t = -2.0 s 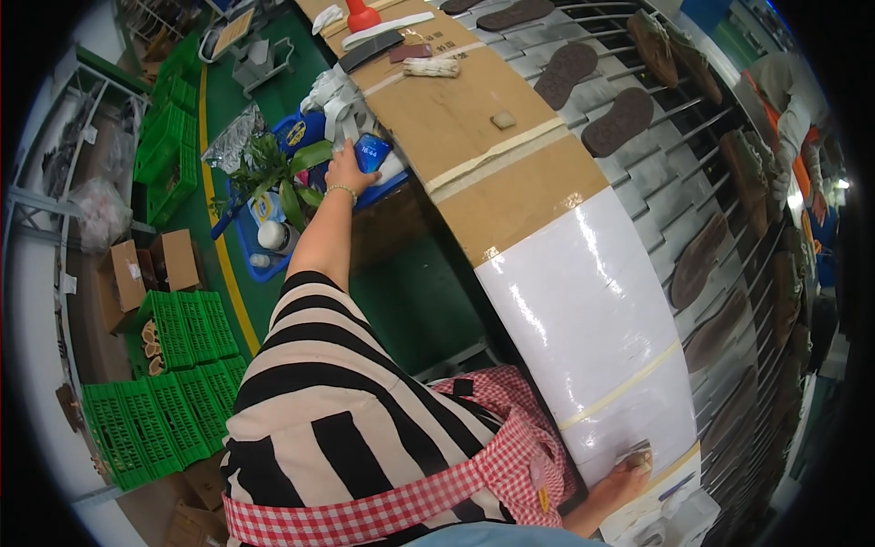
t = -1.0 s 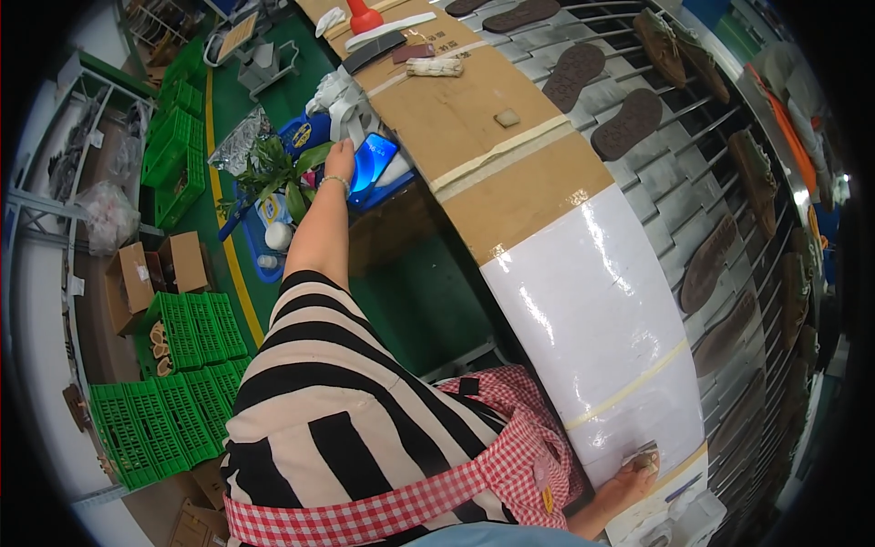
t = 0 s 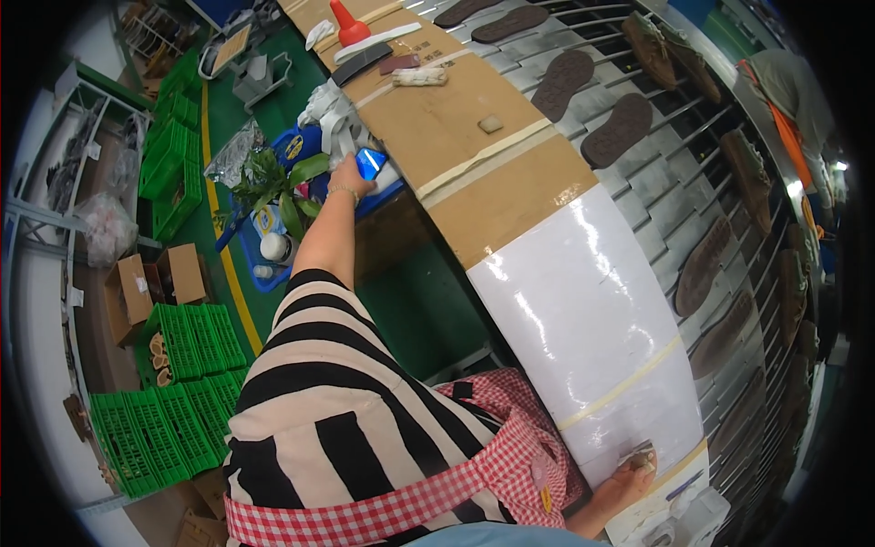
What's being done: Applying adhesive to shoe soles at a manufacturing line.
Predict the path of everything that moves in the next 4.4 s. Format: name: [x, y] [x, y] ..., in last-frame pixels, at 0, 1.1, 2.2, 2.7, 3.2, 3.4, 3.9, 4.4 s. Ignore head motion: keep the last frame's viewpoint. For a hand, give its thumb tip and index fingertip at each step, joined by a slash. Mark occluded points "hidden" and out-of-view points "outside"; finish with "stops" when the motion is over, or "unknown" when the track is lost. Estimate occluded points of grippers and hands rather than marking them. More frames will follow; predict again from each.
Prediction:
small metal clip adhesive applicator: [638, 455] [611, 442] [674, 514] [659, 525] [683, 497] [684, 488] [628, 484] [596, 489]
dark brown shoe sole: [617, 130] [612, 140] [687, 407] [657, 430] [650, 460] [648, 462] [654, 455] [653, 453]
left hand: [373, 184]/[350, 154] [616, 149]/[598, 130] [688, 367]/[698, 390] [667, 391]/[674, 426] [645, 433]/[650, 460] [643, 434]/[641, 466] [653, 436]/[658, 458] [656, 431]/[661, 460]
right hand: [642, 469]/[652, 449] [608, 456]/[625, 439] [666, 521]/[684, 518] [658, 539]/[668, 541] [665, 519]/[697, 513] [665, 508]/[694, 503] [617, 503]/[643, 495] [592, 508]/[607, 496]

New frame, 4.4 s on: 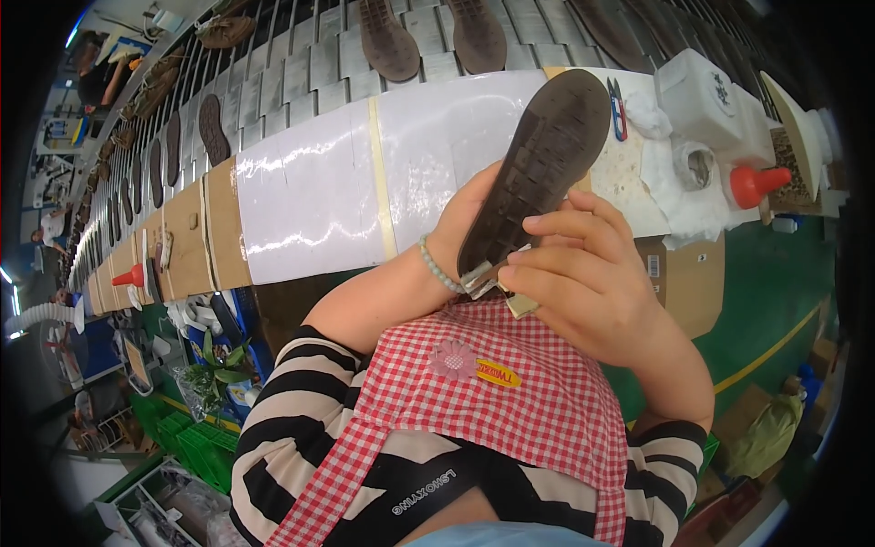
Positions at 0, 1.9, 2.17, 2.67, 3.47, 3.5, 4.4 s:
small metal clip adhesive applicator: [498, 283] [615, 203] [673, 170] [707, 172] [589, 208] [574, 209] [512, 255]
dark brown shoe sole: [536, 175] [554, 186] [552, 183] [449, 159] [537, 164] [539, 163] [547, 177]
left hand: [511, 160]/[560, 164] [528, 168]/[587, 171] [523, 156]/[581, 161] [390, 109]/[447, 94] [502, 135]/[564, 139] [506, 136]/[569, 139] [517, 149]/[571, 155]
right hand: [540, 296]/[517, 274] [626, 232]/[658, 197] [682, 196]/[707, 169] [710, 182]/[723, 162] [624, 239]/[645, 196] [608, 238]/[625, 196] [554, 273]/[541, 244]

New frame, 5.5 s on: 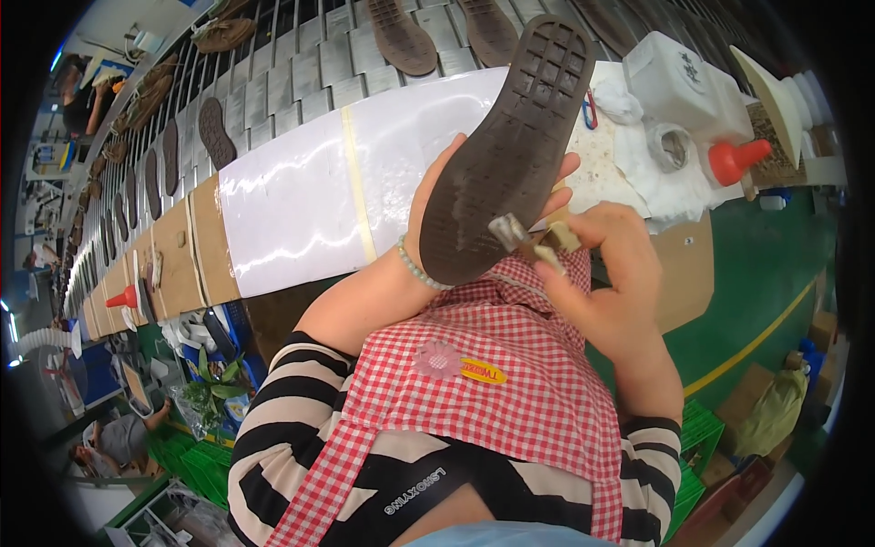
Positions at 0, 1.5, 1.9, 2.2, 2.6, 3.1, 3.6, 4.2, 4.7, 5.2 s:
small metal clip adhesive applicator: [529, 239] [552, 132] [558, 182] [597, 186] [724, 190] [693, 163] [700, 163] [547, 156] [494, 234] [469, 279]
dark brown shoe sole: [507, 155] [494, 159] [334, 102] [311, 65] stops
dark brown shoe sole: [216, 133] [216, 133] [216, 133] [216, 133] [208, 130] [213, 79] [449, 147] [510, 190] [510, 165] [499, 166]
left hand: [460, 128]/[541, 128] [445, 140]/[511, 140] [300, 93]/[336, 75] [264, 78]/[256, 84] [215, 123]/[213, 126] [194, 118]/[233, 60] [425, 145]/[478, 136] [468, 190]/[528, 205] [475, 167]/[527, 171] [483, 159]/[524, 162]
right hand: [555, 264]/[572, 224] [572, 172]/[595, 121] [573, 206]/[590, 163] [617, 212]/[635, 174] [731, 213]/[752, 194] [695, 175]/[705, 152] [708, 189]/[722, 161] [587, 193]/[578, 141] [533, 253]/[520, 214] [509, 291]/[489, 266]

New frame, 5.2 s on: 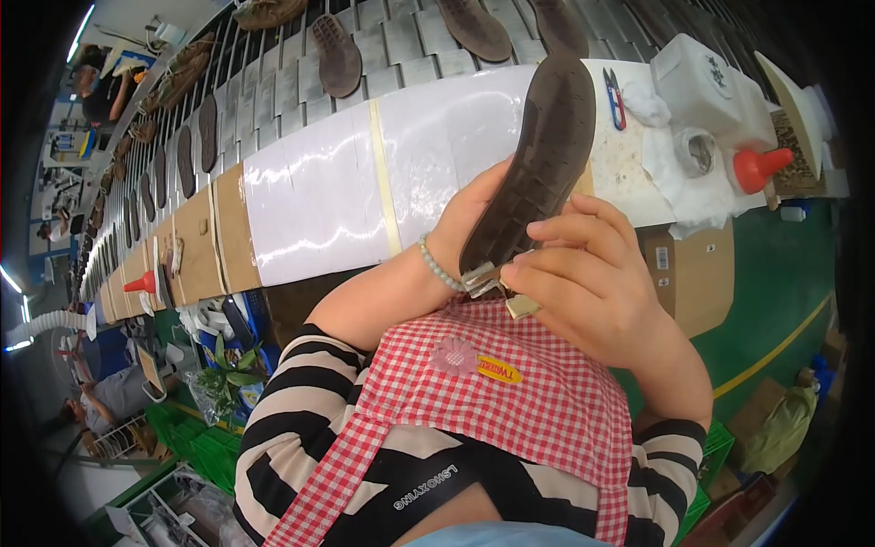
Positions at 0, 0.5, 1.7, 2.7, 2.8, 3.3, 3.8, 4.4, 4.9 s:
small metal clip adhesive applicator: [498, 283] [540, 267] [579, 226] [661, 162] [698, 157] [710, 160] [715, 177] [522, 204] [497, 254]
dark brown shoe sole: [535, 171] [547, 183] [540, 167] [546, 189] [538, 163] [458, 170] [494, 174] [538, 164] [533, 161]
left hand: [517, 157]/[560, 163] [524, 161]/[577, 173] [512, 158]/[575, 159] [521, 179]/[587, 192] [505, 156]/[568, 150] [394, 126]/[459, 113] [436, 141]/[516, 143] [502, 143]/[558, 140] [507, 133]/[562, 134]
right hand: [537, 297]/[518, 273] [575, 303]/[557, 280] [586, 262]/[614, 219] [670, 193]/[695, 158] [707, 181]/[735, 148] [712, 172]/[724, 150] [728, 190]/[740, 171] [555, 232]/[549, 191] [540, 267]/[521, 233]

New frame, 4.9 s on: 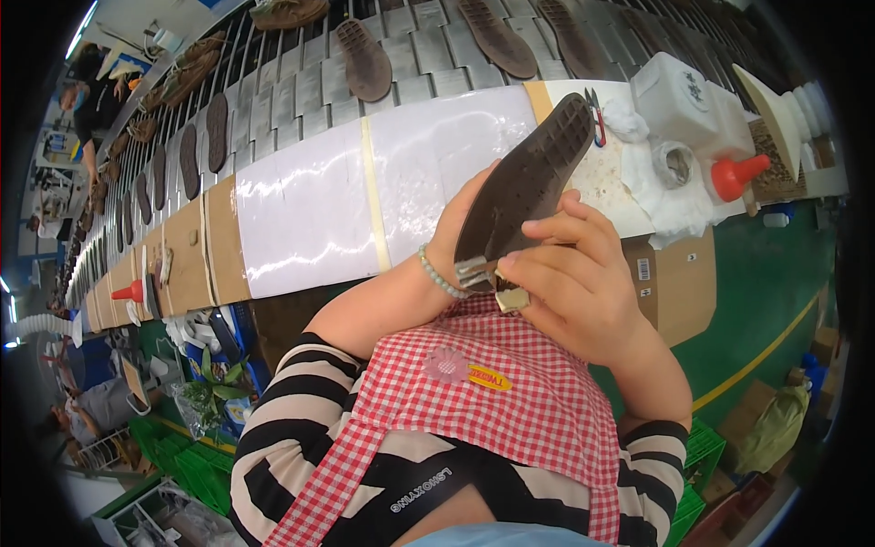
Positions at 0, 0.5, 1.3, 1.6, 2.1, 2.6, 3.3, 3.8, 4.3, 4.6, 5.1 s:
small metal clip adhesive applicator: [491, 279] [500, 279] [532, 246] [557, 213] [583, 173] [608, 142] [552, 123] [570, 190] [616, 353] [737, 355] [737, 285]
dark brown shoe sole: [524, 189] [527, 199] [517, 151] [527, 143] [542, 139] [539, 139] [416, 88] [444, 183] stops
dark brown shoe sole: [217, 133] [217, 133] [217, 133] [217, 133] [217, 133] [217, 133] [217, 133] [217, 133] [271, 161] [304, 179] [538, 305]
left hand: [501, 162]/[553, 164] [510, 170]/[552, 169] [492, 136]/[550, 131] [495, 137]/[546, 131] [501, 140]/[550, 131] [485, 148]/[544, 136] [393, 98]/[460, 84] [275, 82]/[268, 78] [224, 134]/[212, 125] [268, 213]/[338, 145] [476, 293]/[544, 248]
right hand: [531, 291]/[514, 260] [544, 297]/[524, 278] [556, 269]/[572, 228] [570, 246]/[593, 205] [590, 204]/[621, 168] [621, 168]/[650, 135] [571, 155]/[585, 100] [580, 216]/[597, 167] [605, 359]/[636, 341] [726, 361]/[752, 354] [735, 294]/[749, 280]

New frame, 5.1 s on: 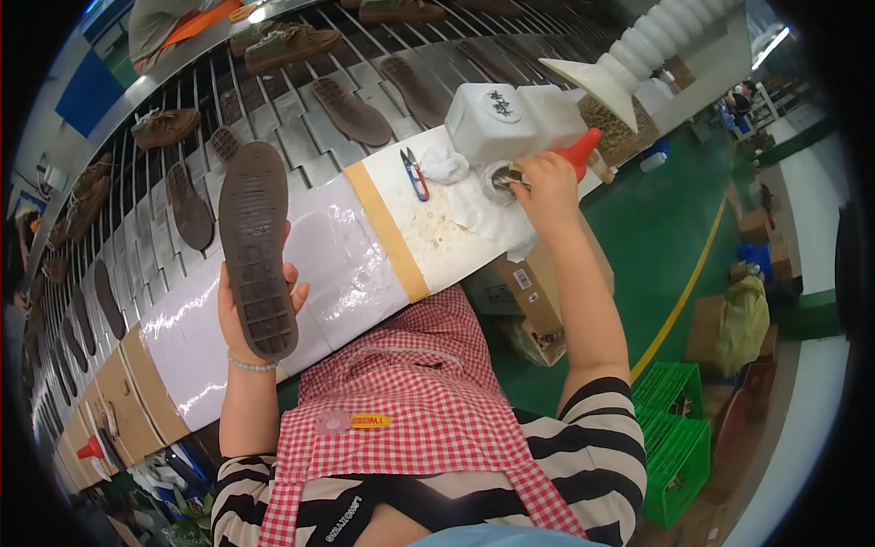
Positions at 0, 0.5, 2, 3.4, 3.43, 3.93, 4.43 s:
small metal clip adhesive applicator: [511, 176] [518, 179] [345, 351] [353, 337] [352, 336] [376, 259] [418, 208]
dark brown shoe sole: [257, 250] [305, 260] [348, 275] [317, 256] [317, 256] [327, 255] [344, 249]
left hand: [225, 260]/[261, 221] [273, 262]/[314, 236] [325, 271]/[364, 260] [286, 243]/[340, 219] [286, 244]/[341, 220] [295, 252]/[349, 232] [290, 254]/[368, 253]
right hand: [518, 185]/[519, 164] [528, 189]/[534, 168] [388, 349]/[353, 333] [382, 346]/[376, 303] [382, 345]/[375, 303] [396, 280]/[401, 239] [432, 231]/[442, 191]

